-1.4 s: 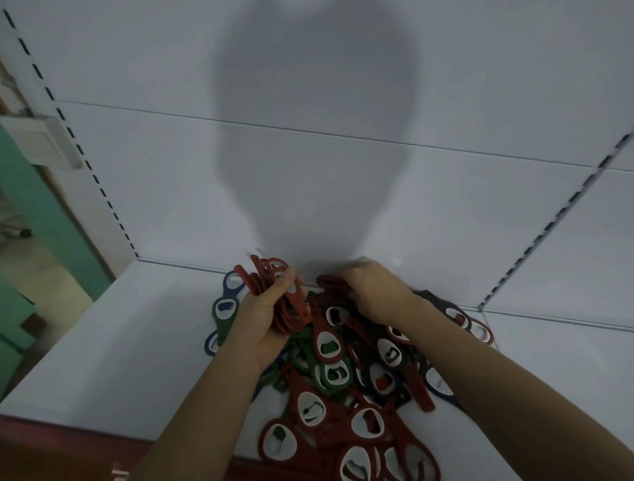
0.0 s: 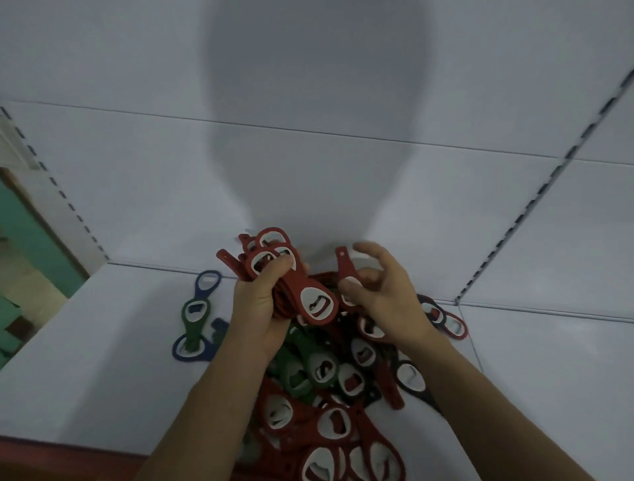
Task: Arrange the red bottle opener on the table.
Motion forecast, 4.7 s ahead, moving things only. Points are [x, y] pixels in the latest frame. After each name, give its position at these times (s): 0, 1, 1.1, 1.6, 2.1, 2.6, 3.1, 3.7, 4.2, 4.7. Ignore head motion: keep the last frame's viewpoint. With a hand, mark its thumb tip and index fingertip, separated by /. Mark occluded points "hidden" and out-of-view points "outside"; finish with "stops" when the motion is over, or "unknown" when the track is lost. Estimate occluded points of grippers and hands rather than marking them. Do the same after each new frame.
bunch of red bottle openers: [282, 276] outside outside outside outside outside outside outside outside outside
red bottle opener: [348, 278] outside outside outside outside outside outside outside outside outside
left hand: [294, 262]/[287, 247] outside outside outside outside outside outside outside outside outside
right hand: [342, 283]/[349, 252] outside outside outside outside outside outside outside outside outside

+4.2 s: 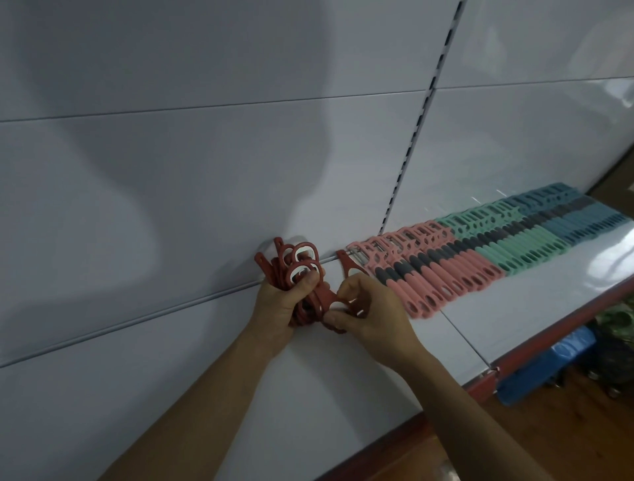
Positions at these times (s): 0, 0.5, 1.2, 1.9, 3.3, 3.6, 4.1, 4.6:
bunch of red bottle openers: [297, 280] [293, 282] [293, 281] [292, 283] [303, 288] [300, 288] [306, 288] [307, 289]
red bottle opener: [331, 308] [356, 253] [336, 271] stops
red bottle opener: hidden hidden hidden [360, 293] [395, 316] stops
red bottle opener: hidden hidden hidden hidden [327, 311] [341, 303] [368, 317] [365, 311]
left hand: [317, 277]/[312, 262] [311, 276]/[300, 259] [308, 275]/[299, 256] [318, 270]/[306, 260] [328, 291]/[323, 274] [323, 276]/[322, 264] [324, 281]/[323, 268] [322, 282]/[324, 272]
right hand: [326, 314]/[339, 298] [357, 259]/[358, 238] [338, 280]/[333, 272] [354, 297]/[359, 284] [328, 325]/[345, 306] [347, 318]/[354, 307] [371, 323]/[368, 310] [369, 323]/[363, 311]

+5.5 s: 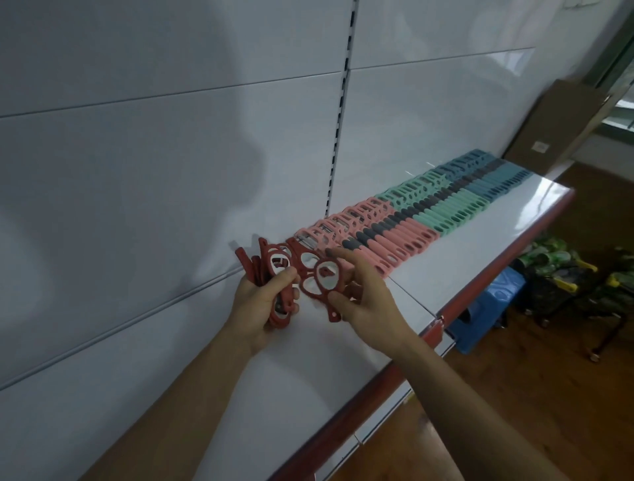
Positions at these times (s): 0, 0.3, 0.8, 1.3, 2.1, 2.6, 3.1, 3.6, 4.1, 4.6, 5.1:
bunch of red bottle openers: [273, 278] [302, 281] [312, 293] [314, 292] [309, 289] [309, 291] [308, 291] [308, 291] [261, 273] [225, 290] [231, 289]
red bottle opener: [330, 286] [389, 296] [382, 332] [383, 316] stops
red bottle opener: hidden hidden hidden hidden [375, 295] [355, 336] [360, 329] [361, 325] [364, 329] stops
red bottle opener: hidden hidden hidden hidden hidden hidden hidden hidden [293, 280] [286, 252] [272, 276]
left hand: [295, 271]/[295, 267] [327, 276]/[326, 273] [332, 280]/[331, 277] [323, 287]/[334, 278] [328, 285]/[333, 283] [327, 285]/[331, 281] [327, 284]/[331, 280] [325, 284]/[329, 279] [283, 262]/[293, 252] [243, 277]/[244, 272] [247, 278]/[249, 274]
right hand: [331, 294]/[331, 254] [387, 293]/[396, 269] [385, 329]/[380, 315] [376, 315]/[380, 303] [381, 285]/[373, 269] [350, 314]/[342, 300] [357, 340]/[355, 326] [363, 337]/[357, 324] [291, 282]/[303, 265] [292, 250]/[291, 244] [274, 264]/[270, 259]

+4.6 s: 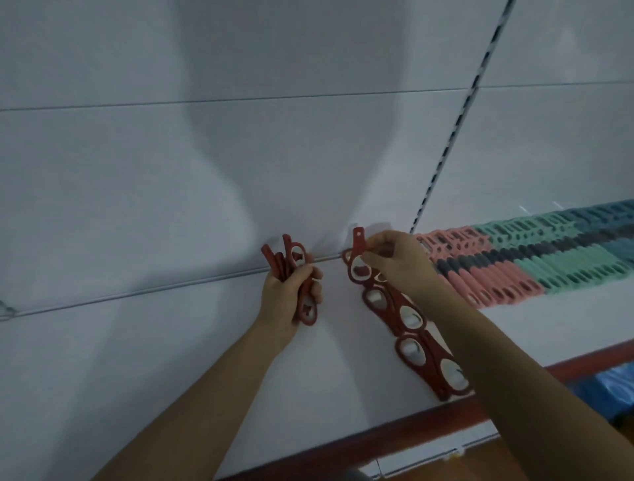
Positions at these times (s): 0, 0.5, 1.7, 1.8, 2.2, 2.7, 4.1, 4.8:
bunch of red bottle openers: [294, 276] [299, 276] [295, 273] [310, 274] [349, 313] [358, 310] [343, 312] [386, 361]
red bottle opener: [359, 258] [339, 277] [343, 273] stops
red bottle opener: hidden hidden hidden hidden hidden hidden [390, 363] [392, 382]
left hand: [312, 269]/[314, 265] [315, 272]/[318, 268] [319, 273]/[315, 271] [333, 282]/[326, 275] [360, 321]/[360, 300] [371, 323]/[364, 294] [358, 321]/[350, 322] [409, 383]/[389, 356]
right hand: [364, 257]/[365, 252] [344, 266]/[342, 261] [360, 297]/[358, 286] [362, 300]/[359, 291] [410, 288]/[393, 285] [406, 289]/[394, 285] [417, 371]/[401, 369] [428, 352]/[433, 341]

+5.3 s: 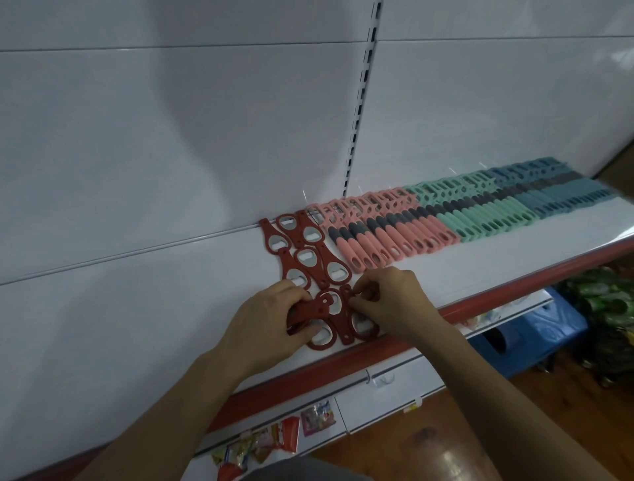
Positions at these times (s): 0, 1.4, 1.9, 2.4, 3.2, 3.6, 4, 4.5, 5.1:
bunch of red bottle openers: [307, 312] [303, 310] [309, 292] [307, 297] [258, 248] [252, 249] [204, 242] stops
red bottle opener: hidden hidden hidden hidden hidden [273, 262] [275, 232] [251, 234] [257, 237]
left hand: [325, 325]/[313, 303] [321, 319]/[312, 299] [308, 301]/[317, 264] [307, 305]/[320, 267] [269, 258]/[272, 254] [278, 254]/[284, 247] [220, 232]/[229, 238] [215, 237]/[226, 236] [220, 236]/[225, 234]
right hand: [351, 297]/[354, 291] [331, 307]/[327, 291] [307, 238]/[293, 235] [307, 237]/[297, 237] [311, 263]/[303, 255] [279, 238]/[279, 234] [280, 206]/[282, 210] [254, 249]/[249, 243] [254, 243]/[255, 234]

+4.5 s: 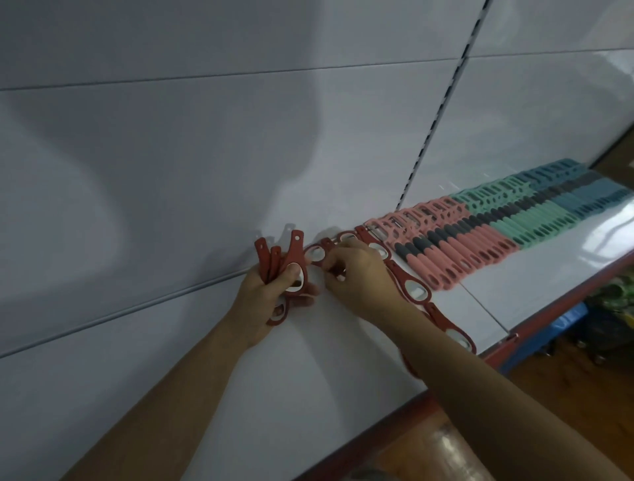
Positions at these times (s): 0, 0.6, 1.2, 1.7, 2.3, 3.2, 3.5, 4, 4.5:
bunch of red bottle openers: [280, 273] [282, 268] [285, 273] [289, 274] [292, 281] [328, 291] [338, 314] stops
red bottle opener: hidden hidden [328, 284] [346, 302] [348, 301] [354, 301] stops
red bottle opener: hidden hidden hidden hidden hidden [380, 290] [381, 342] [376, 353] [391, 356]
left hand: [300, 266]/[307, 263] [303, 264]/[306, 261] [313, 278]/[314, 279] [299, 286]/[315, 265] [301, 269]/[312, 263] [321, 289]/[330, 281] [317, 319]/[346, 294] [325, 320]/[350, 298] [325, 319]/[349, 299]
right hand: [331, 273]/[324, 267] [327, 267]/[323, 256] [333, 293]/[333, 277] [347, 309]/[346, 296] [358, 307]/[354, 297] [394, 291]/[395, 275] [395, 323]/[385, 300] [372, 367]/[369, 345] [393, 367]/[387, 354]

